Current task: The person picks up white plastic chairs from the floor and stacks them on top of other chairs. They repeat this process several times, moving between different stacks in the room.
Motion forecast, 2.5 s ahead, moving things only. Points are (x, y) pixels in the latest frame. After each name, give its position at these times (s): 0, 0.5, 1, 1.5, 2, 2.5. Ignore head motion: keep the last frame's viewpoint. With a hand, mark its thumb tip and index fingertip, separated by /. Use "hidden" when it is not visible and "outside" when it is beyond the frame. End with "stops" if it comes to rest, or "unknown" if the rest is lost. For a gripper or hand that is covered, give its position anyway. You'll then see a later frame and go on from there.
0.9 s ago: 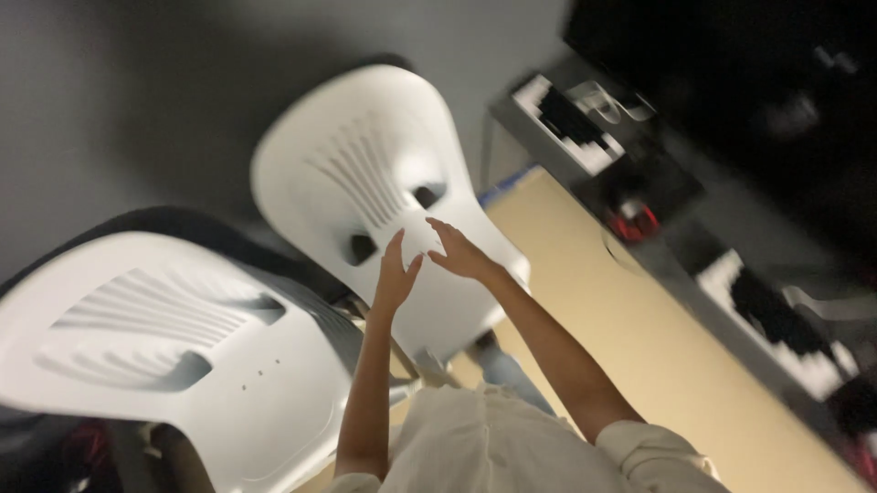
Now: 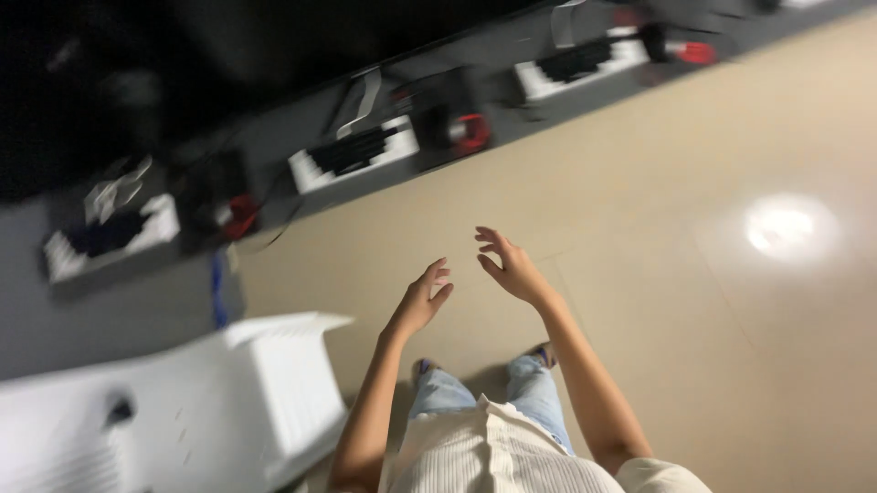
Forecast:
left hand: (452, 287)/(444, 259) (691, 293)/(695, 269) (545, 443)/(562, 427) outside outside (744, 444)/(743, 431)
right hand: (481, 259)/(479, 228) (745, 312)/(766, 284) outside outside outside outside

